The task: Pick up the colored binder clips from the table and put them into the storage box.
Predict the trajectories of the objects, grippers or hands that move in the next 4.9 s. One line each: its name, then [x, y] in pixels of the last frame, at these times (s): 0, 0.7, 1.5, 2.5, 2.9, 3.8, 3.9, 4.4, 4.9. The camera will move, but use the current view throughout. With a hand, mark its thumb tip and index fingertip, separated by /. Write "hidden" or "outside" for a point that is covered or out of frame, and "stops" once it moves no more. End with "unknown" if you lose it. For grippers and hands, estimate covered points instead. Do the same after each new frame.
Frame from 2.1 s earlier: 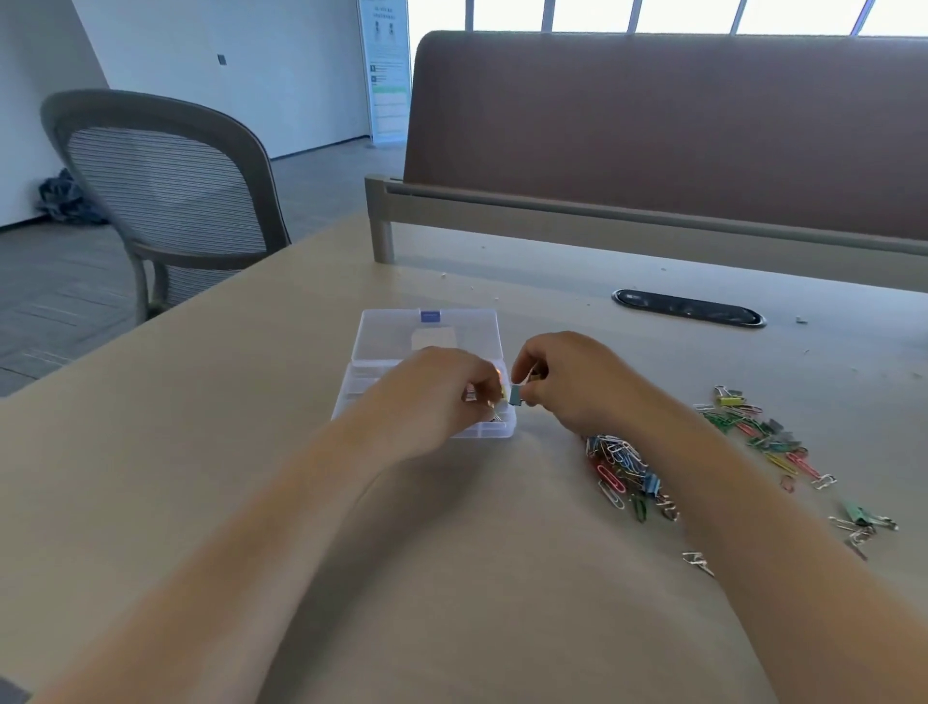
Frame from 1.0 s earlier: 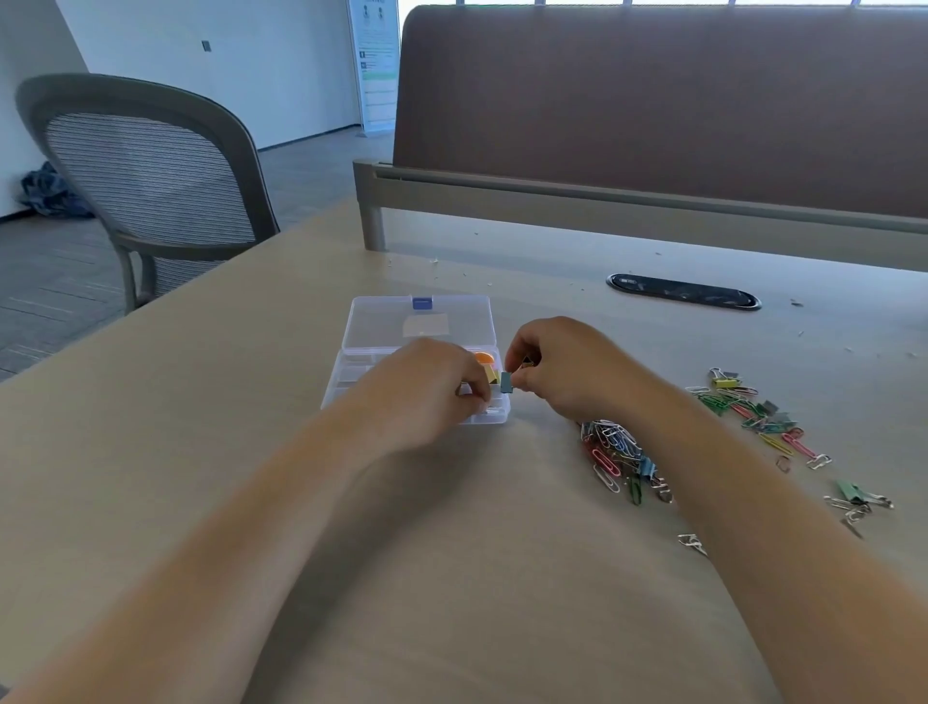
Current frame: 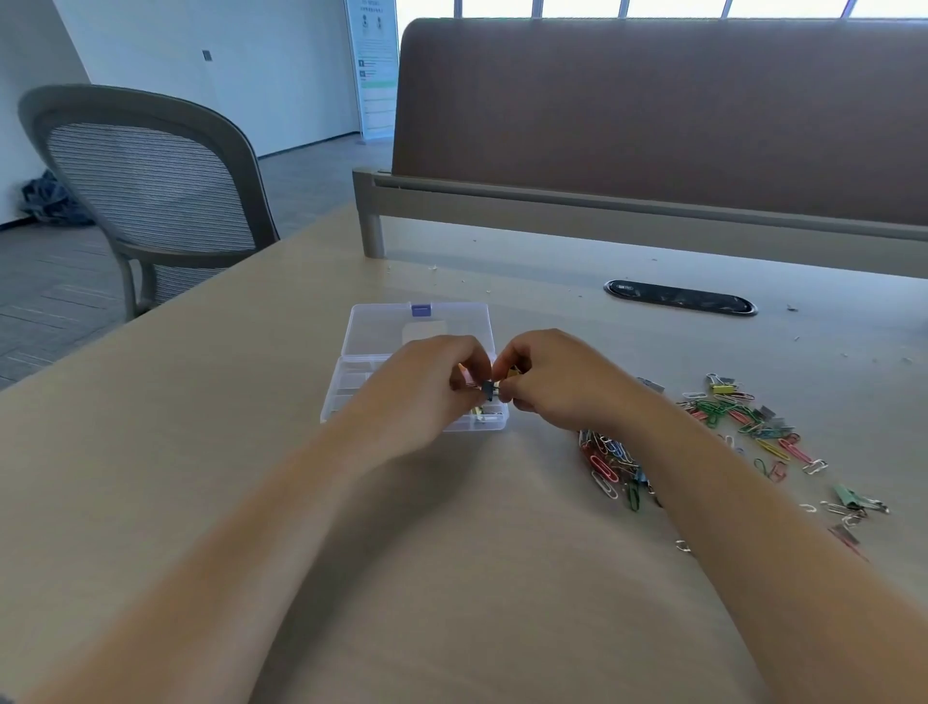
light blue binder clip: [490, 389] [486, 397] [482, 406] stops
left hand: [492, 388]/[491, 379] [482, 396]/[484, 400] [482, 374]/[483, 376] [486, 388]/[483, 380] [489, 390]/[481, 388] [661, 401]/[657, 407] [684, 425]/[694, 430] [703, 490]/[701, 482] [690, 440]/[698, 447]
right hand: [504, 383]/[491, 383] [504, 358]/[504, 359] [501, 367]/[501, 367] [494, 385]/[494, 385] [496, 389]/[494, 393] [681, 379]/[682, 392] [727, 411]/[728, 424] [715, 445]/[724, 447] [727, 443]/[778, 458]

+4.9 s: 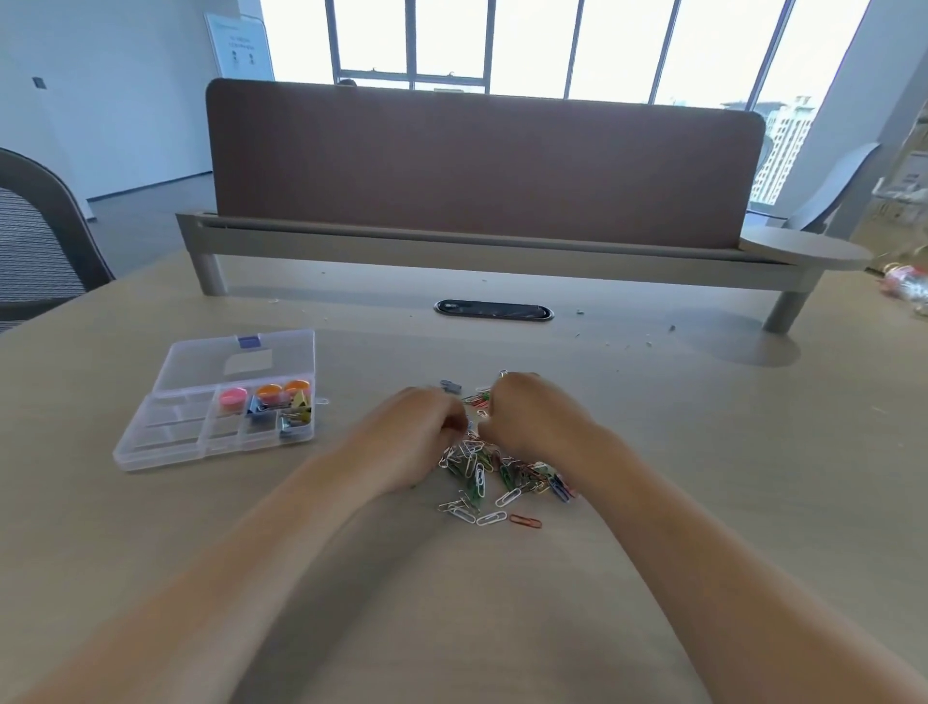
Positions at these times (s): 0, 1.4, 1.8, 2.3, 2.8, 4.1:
left hand: [454, 424]/[464, 429] [473, 373]/[485, 362] [475, 378]/[470, 371] [393, 381]/[391, 374] [255, 397]/[245, 399] [249, 423]/[251, 431]
right hand: [490, 423]/[514, 427] [489, 371]/[518, 379] [505, 381]/[518, 385] [430, 378]/[426, 394] [295, 381]/[309, 387] [273, 387]/[281, 395]

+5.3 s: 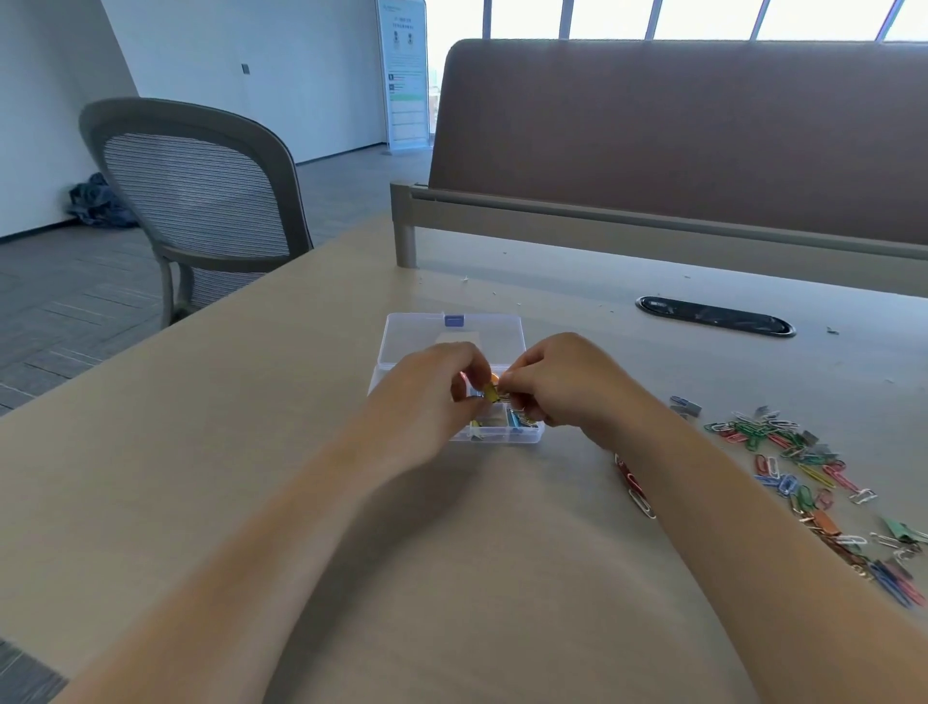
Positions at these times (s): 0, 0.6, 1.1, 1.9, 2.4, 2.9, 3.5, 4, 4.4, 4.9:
yellow binder clip: [493, 392] [475, 414] [476, 417] stops
left hand: [491, 397]/[490, 386] [468, 409]/[478, 406] [479, 414]/[487, 420] [473, 386]/[476, 396] [475, 383]/[476, 393] [471, 389]/[475, 398] [485, 400]/[485, 403] [490, 391]/[487, 402] [599, 394]/[592, 402] [725, 407]/[722, 409]
right hand: [508, 384]/[509, 405] [535, 373]/[506, 370] [506, 378]/[506, 379] [491, 394]/[483, 400] [496, 401]/[497, 402] [491, 399]/[497, 404] [493, 400]/[501, 404] [501, 386]/[508, 393] [625, 382]/[627, 392] [785, 413]/[787, 423]

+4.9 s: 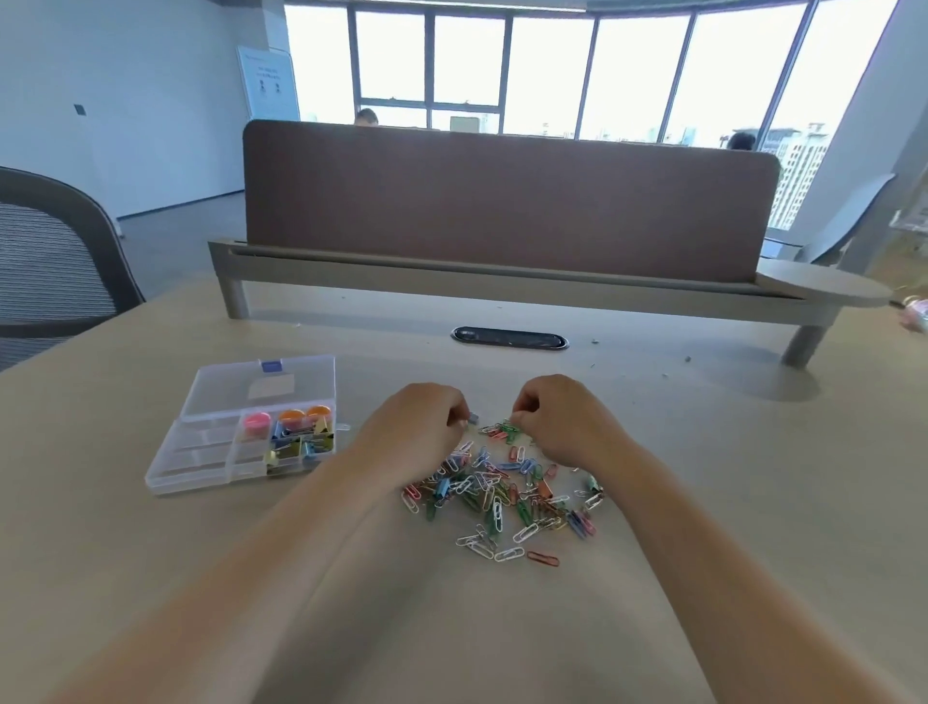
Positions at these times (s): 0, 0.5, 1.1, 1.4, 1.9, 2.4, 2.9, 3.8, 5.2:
orange binder clip: [544, 491] [544, 491] [544, 491] hidden hidden hidden hidden [378, 433] hidden
left hand: [464, 413]/[468, 415] [524, 412]/[526, 414] [556, 454]/[552, 453] [542, 463]/[552, 461] [545, 487]/[553, 484] [510, 429]/[522, 434] [442, 417]/[452, 420] [380, 423]/[379, 425] [240, 451]/[236, 448]
right hand: [514, 411]/[514, 418] [585, 422]/[559, 404] [591, 465]/[593, 464] [576, 486]/[581, 473] [579, 455]/[574, 443] [558, 445]/[546, 455] [513, 438]/[493, 456] [440, 459]/[435, 460] [268, 392]/[278, 414]

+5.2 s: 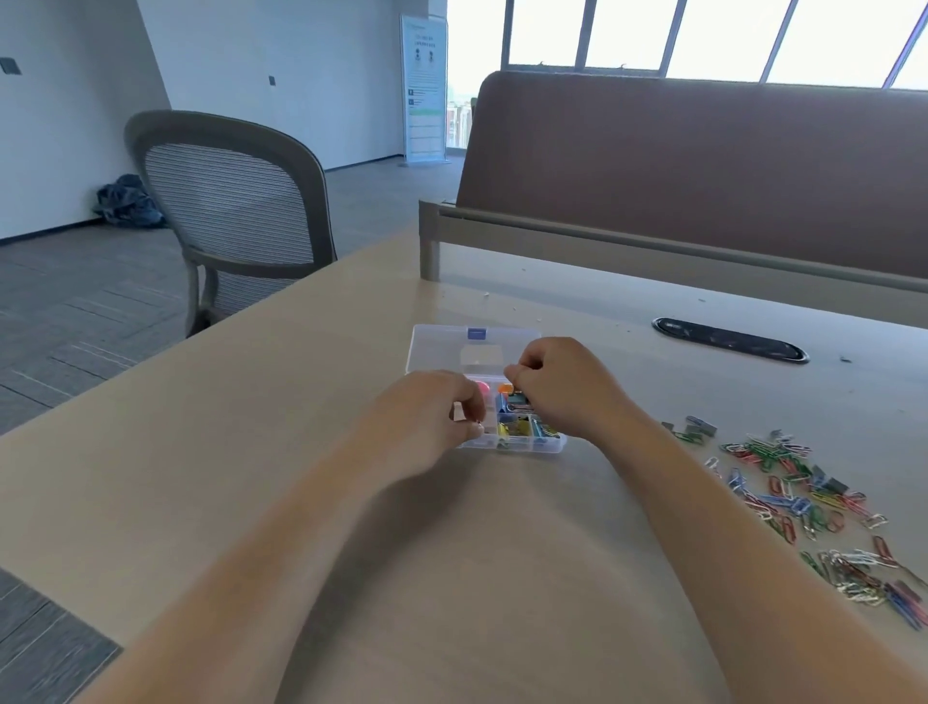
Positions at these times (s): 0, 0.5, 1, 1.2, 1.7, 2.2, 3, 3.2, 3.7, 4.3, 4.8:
mint green binder clip: hidden hidden hidden hidden [498, 404] [479, 392] [474, 411] [473, 416] [470, 427] stops
left hand: [482, 420]/[479, 416] [472, 412]/[480, 419] [475, 417]/[477, 425] [477, 420]/[476, 428] [481, 402]/[481, 405] [475, 393]/[483, 385] [470, 419]/[481, 421] [470, 419]/[478, 424] [470, 404]/[476, 410] [465, 398]/[465, 404] [467, 402]/[468, 407]
right hand: [508, 363]/[518, 388] [505, 366]/[512, 385] [510, 371]/[516, 386] [514, 372]/[520, 384] [503, 381]/[508, 398] [491, 371]/[501, 398] [509, 372]/[490, 381] [514, 375]/[499, 376] [490, 396]/[484, 392] [484, 408]/[483, 405] [495, 411]/[487, 415]

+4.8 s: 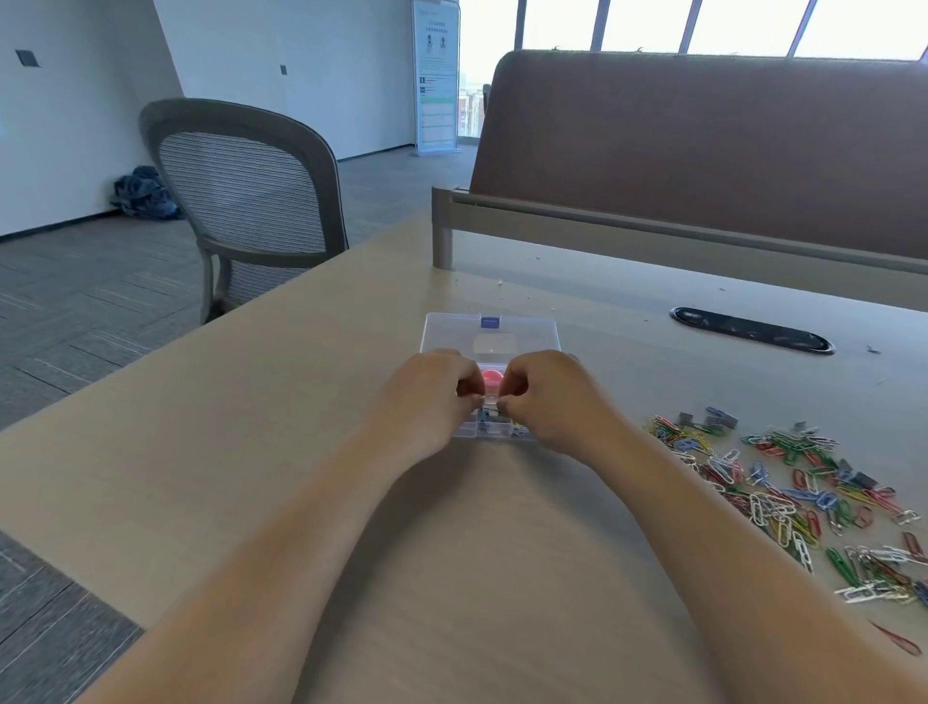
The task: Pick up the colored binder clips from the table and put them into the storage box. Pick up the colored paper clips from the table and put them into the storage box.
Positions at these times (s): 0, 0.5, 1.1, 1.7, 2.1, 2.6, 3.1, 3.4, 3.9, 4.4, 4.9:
left hand: [481, 391]/[482, 395] [486, 394]/[486, 401] [558, 365]/[563, 379] [740, 397]/[742, 406] [702, 410]/[697, 402] [712, 395]/[714, 395] [721, 408]/[711, 406] [722, 413]/[724, 410] [751, 395]/[745, 395] [818, 427]/[831, 437] [834, 433]/[842, 455]
right hand: [509, 400]/[502, 404] [503, 398]/[502, 403] [592, 351]/[591, 369] [790, 418]/[784, 430] [728, 415]/[717, 402] [745, 413]/[725, 407] [760, 403]/[745, 401] [770, 404]/[753, 402] [803, 407]/[782, 409] outside/[896, 459] [850, 467]/[876, 483]

